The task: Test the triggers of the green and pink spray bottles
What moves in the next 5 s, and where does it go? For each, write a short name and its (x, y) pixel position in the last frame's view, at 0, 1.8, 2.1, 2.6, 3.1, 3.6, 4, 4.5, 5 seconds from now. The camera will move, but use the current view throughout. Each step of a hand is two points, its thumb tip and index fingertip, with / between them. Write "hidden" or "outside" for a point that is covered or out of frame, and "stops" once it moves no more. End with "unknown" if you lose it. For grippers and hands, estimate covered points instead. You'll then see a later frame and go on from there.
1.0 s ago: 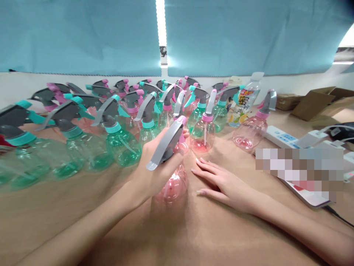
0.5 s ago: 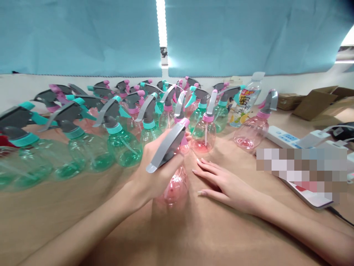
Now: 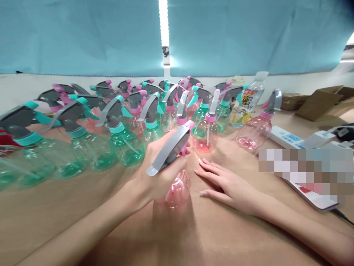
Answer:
pink spray bottle with grey trigger head: (174, 170) (181, 169) (181, 169) (181, 169) (181, 169) (184, 168) (184, 168) (221, 164) (251, 146)
left hand: (180, 157)/(189, 153) (195, 167)/(199, 142) (193, 164)/(200, 148) (194, 164)/(201, 154) (192, 162)/(194, 161) (194, 162)/(201, 150) (194, 161)/(198, 152) (245, 155)/(230, 130) (263, 153)/(244, 122)

